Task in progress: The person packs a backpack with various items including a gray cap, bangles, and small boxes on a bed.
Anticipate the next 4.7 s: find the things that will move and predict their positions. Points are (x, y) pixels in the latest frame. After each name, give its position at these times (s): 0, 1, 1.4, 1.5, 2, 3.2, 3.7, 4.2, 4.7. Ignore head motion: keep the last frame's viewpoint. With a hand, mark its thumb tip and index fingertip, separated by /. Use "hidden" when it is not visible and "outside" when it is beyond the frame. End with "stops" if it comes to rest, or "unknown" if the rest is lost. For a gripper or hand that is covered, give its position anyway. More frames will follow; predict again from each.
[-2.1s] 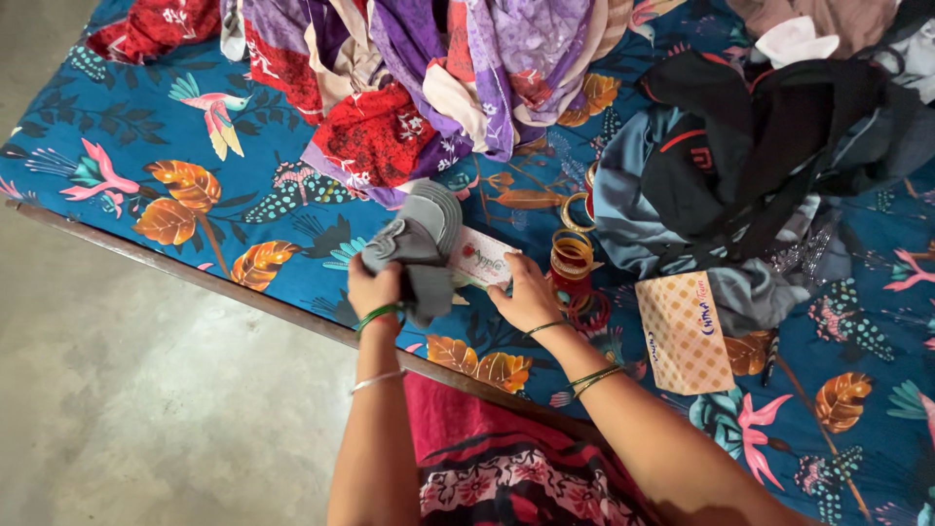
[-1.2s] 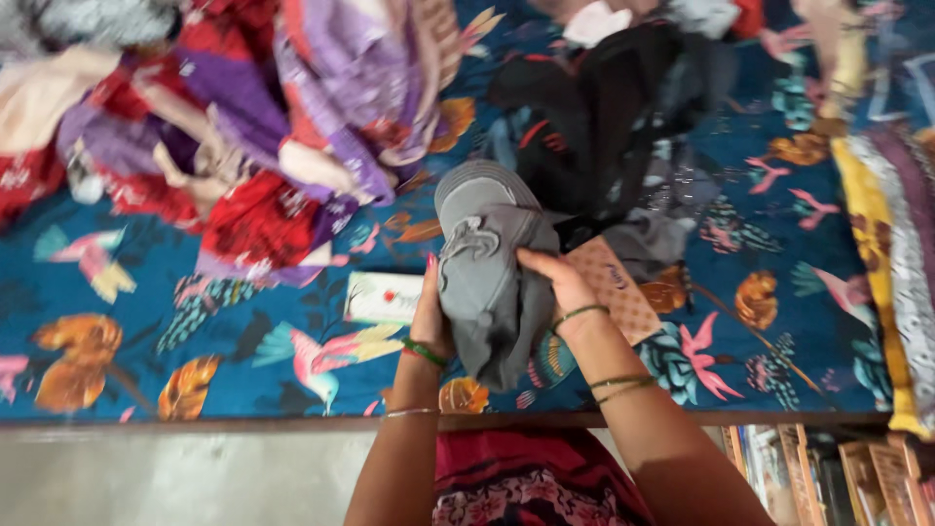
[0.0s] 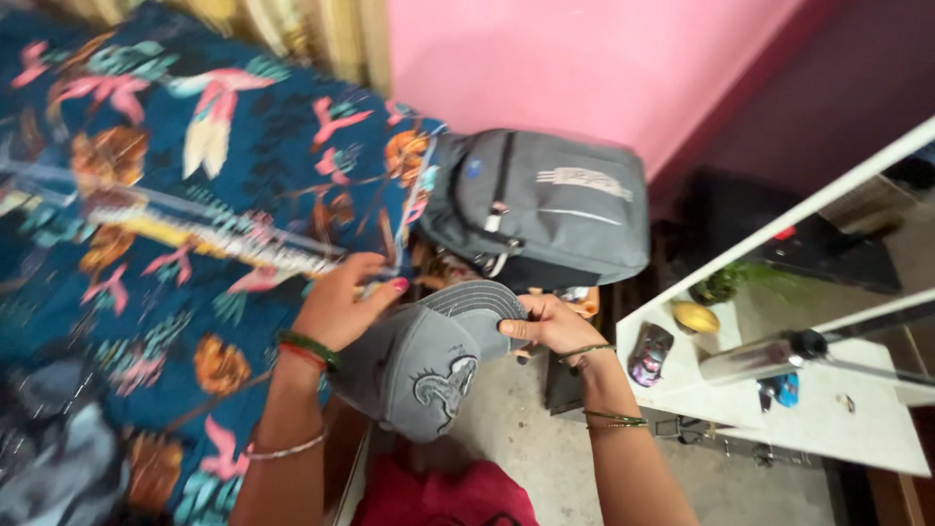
gray cap: (424, 355) (570, 165) (571, 166) (571, 166) (571, 166) hidden hidden hidden hidden
left hand: (399, 289)/(385, 267) (512, 154)/(499, 155) (520, 168)/(485, 137) (521, 168)/(480, 129) (443, 213)/(389, 174) outside outside outside outside
right hand: (501, 328)/(493, 322) (600, 198)/(592, 197) (598, 219)/(582, 223) (588, 217)/(576, 226) (448, 216)/(478, 181) outside outside outside outside

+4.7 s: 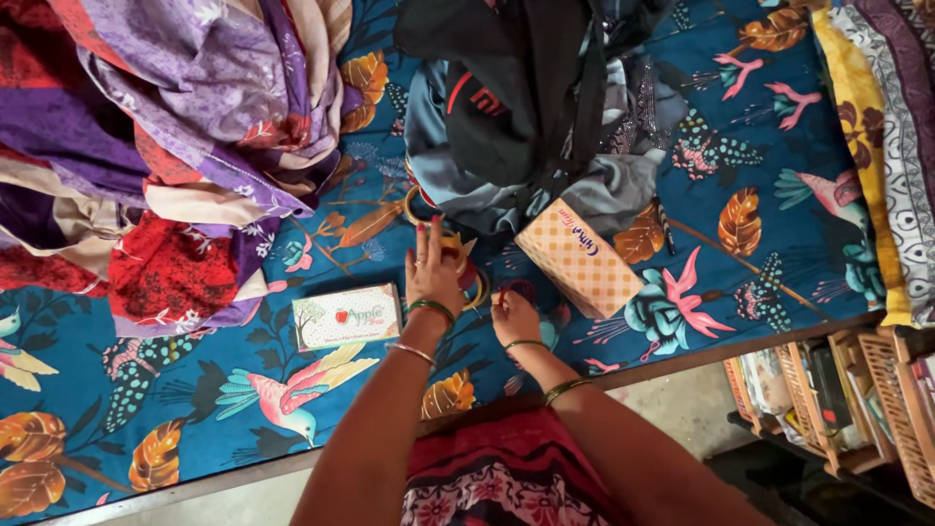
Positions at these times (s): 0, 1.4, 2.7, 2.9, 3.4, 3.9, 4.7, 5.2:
orange checkered box: (579, 259) (553, 271) (601, 255) stops
clear plastic bag: hidden (567, 247) (444, 268) (432, 285) (339, 232) (330, 246) stops
stack of red and gold bangles: (459, 266) (455, 269) (455, 269) (455, 269) (455, 269) (453, 268) (462, 281) (465, 285)
left hand: (452, 283)/(448, 258) (544, 276)/(539, 267) (380, 315)/(393, 319) (364, 320)/(381, 320) (315, 260)/(256, 279) (474, 297)/(451, 255) (484, 301)/(468, 284) (477, 297)/(466, 277)
right hand: (494, 304)/(497, 300) (576, 296)/(586, 270) (517, 226)/(515, 219) (475, 270)/(494, 235) (532, 291)/(556, 273) (535, 302)/(545, 301) (501, 297)/(505, 299) (484, 303)/(510, 294)

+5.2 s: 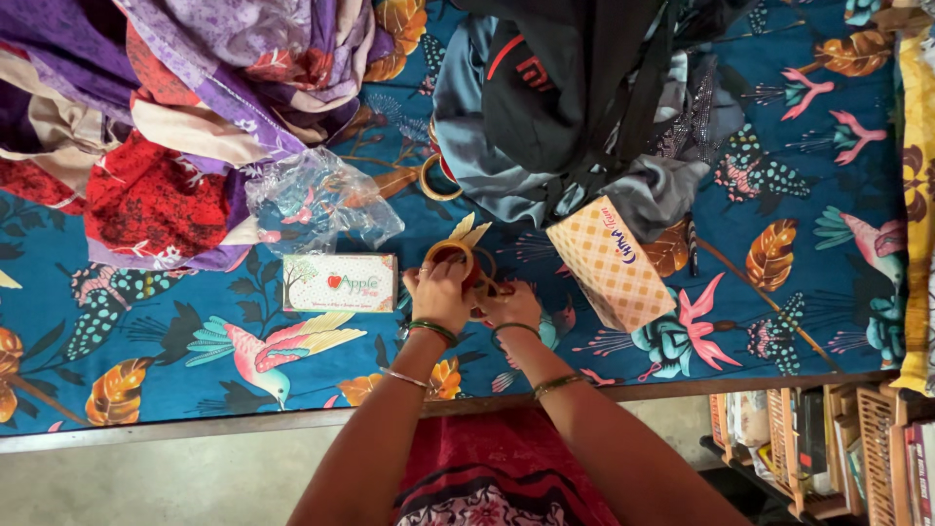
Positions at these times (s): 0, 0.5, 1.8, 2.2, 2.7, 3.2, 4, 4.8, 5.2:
clear plastic bag: (321, 202) (321, 202) (321, 202) (321, 202) (321, 202) (321, 202) (380, 217) (499, 289) (488, 281)
stack of red and gold bangles: (459, 273) (463, 274) (431, 273) (437, 280) (439, 277) (412, 269) (460, 285) (524, 292) (520, 296)
left hand: (470, 290)/(462, 267) (464, 276)/(445, 275) (418, 261)/(432, 258) (406, 266)/(436, 261) (441, 277)/(447, 270) (400, 271)/(420, 261) (306, 206)/(298, 204) (442, 356)/(431, 352) (527, 361)/(524, 333)
right hand: (476, 296)/(504, 291) (486, 271)/(486, 289) (491, 307)/(482, 280) (491, 264)/(492, 258) (441, 309)/(445, 285) (406, 306)/(403, 296) (460, 295)/(467, 269) (508, 291)/(514, 283) (494, 302)/(496, 296)

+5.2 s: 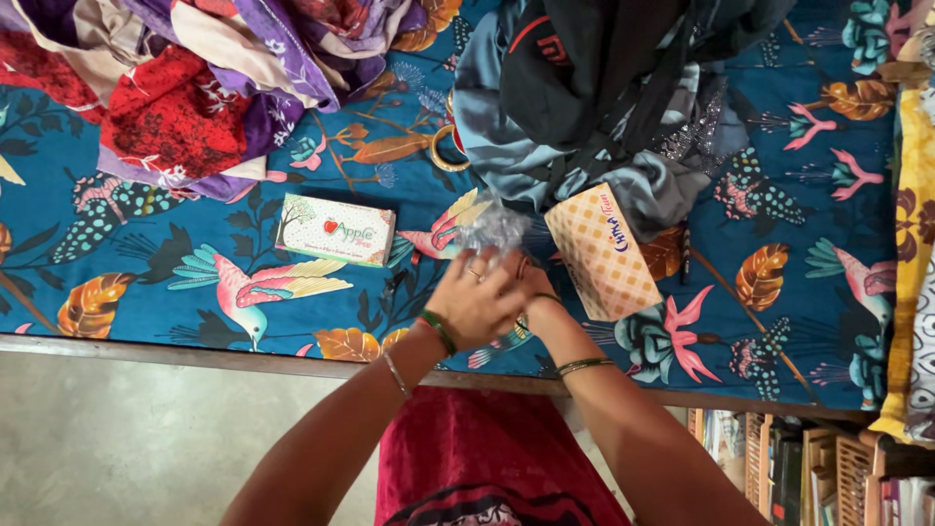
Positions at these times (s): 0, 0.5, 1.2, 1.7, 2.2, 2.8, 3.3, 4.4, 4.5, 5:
clear plastic bag: (491, 237) (444, 252) (452, 254) (455, 255) (452, 242) stops
stack of red and gold bangles: (518, 271) (512, 273) (461, 270) (451, 274) (465, 280) (462, 273) (458, 270) (459, 265) stops
black backpack with red logo: (592, 56) (592, 56) (592, 56) (592, 56) (592, 56) outside outside (680, 28) stops
blue-gray satin garment: (573, 153) (573, 153) (573, 153) (573, 153) (573, 153) (581, 81) (592, 67) (608, 80) (604, 78) (609, 89)
left hand: (515, 316)/(518, 287) (417, 293)/(413, 260) (403, 287)/(403, 261) (463, 265)/(453, 267) (466, 268)/(459, 264) (462, 262)/(457, 265) (456, 263)/(452, 264) (461, 259)/(460, 261) (460, 259)/(459, 261) (457, 255)/(455, 251)
right hand: (491, 269)/(495, 266) (492, 278)/(495, 268) (449, 277)/(448, 265) (452, 307)/(450, 297) (499, 143)/(505, 110) (574, 119)/(592, 104) (628, 42)/(629, 21) (551, 110)/(545, 95) (539, 106)/(542, 84) (534, 108)/(532, 100)

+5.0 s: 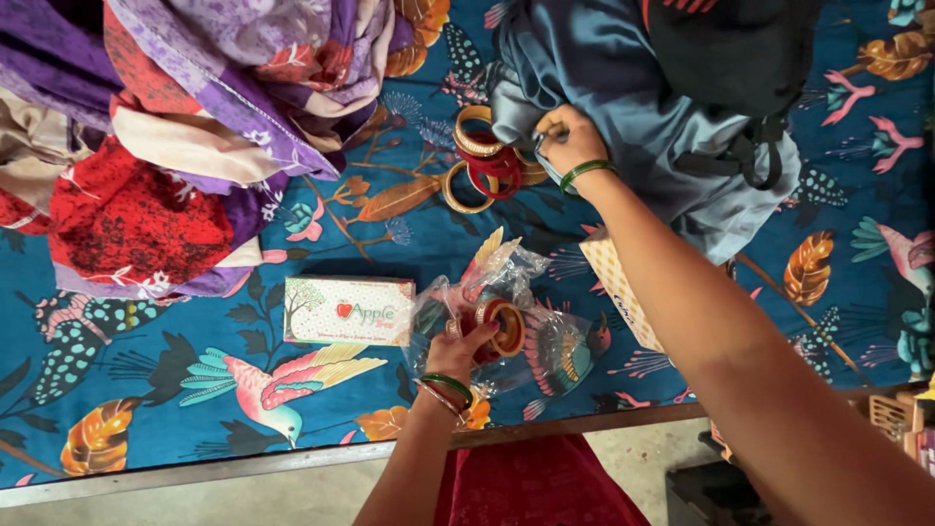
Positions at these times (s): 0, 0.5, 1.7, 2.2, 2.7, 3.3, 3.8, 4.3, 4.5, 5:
stack of red and gold bangles: (492, 329) (492, 328) (486, 317) (489, 317) (476, 317) (460, 321) (450, 324) stops
stack of red and gold bangles: (485, 156) (486, 157) (466, 173) (470, 184) (488, 216) (517, 317) (503, 304) (492, 297) (487, 297) (484, 294)
blue-gray satin garment: (643, 124) (615, 136) stops
left hand: (492, 324)/(485, 315) (494, 323)/(489, 317) (482, 313)/(482, 308) (485, 313)/(478, 323) (471, 312)/(462, 308) (469, 319)/(461, 314) (465, 325)/(459, 316) (471, 330)/(470, 323) (464, 331)/(461, 324) (463, 330)/(459, 325)
right hand: (544, 139)/(541, 132) (514, 127)/(518, 119) (466, 201)/(464, 202) (472, 221)/(467, 209) (507, 249)/(496, 238) (518, 360)/(508, 335) (502, 339)/(500, 317) (493, 332)/(489, 317) (485, 334)/(481, 313) (488, 321)/(485, 306)

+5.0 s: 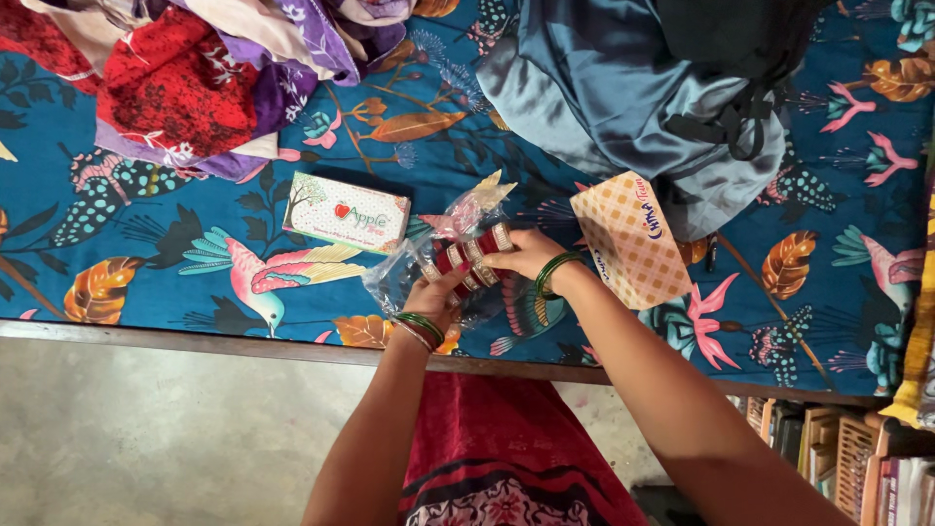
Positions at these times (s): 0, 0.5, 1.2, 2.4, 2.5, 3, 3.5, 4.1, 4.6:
stack of red and gold bangles: (446, 264) (435, 265) (508, 252) (487, 246) (489, 246) (483, 242) (484, 236) (479, 235) (476, 232)
stack of red and gold bangles: (488, 244) (478, 248) (554, 255) (534, 242) (531, 244) (525, 237) (518, 237) (514, 233) (514, 229)
left hand: (461, 270)/(459, 267) (453, 274)/(449, 264) (529, 261)/(527, 249) (491, 237)/(495, 233) (488, 232)/(494, 228) (466, 217)/(475, 231) (464, 210)/(479, 224) (446, 204)/(488, 224) (444, 201)/(471, 225)
right hand: (486, 261)/(486, 250) (479, 269)/(474, 259) (545, 266)/(541, 255) (519, 258)/(537, 230) (509, 266)/(555, 218) (501, 258)/(547, 205) (484, 263)/(520, 211) (471, 250)/(523, 212) (466, 244)/(515, 206)

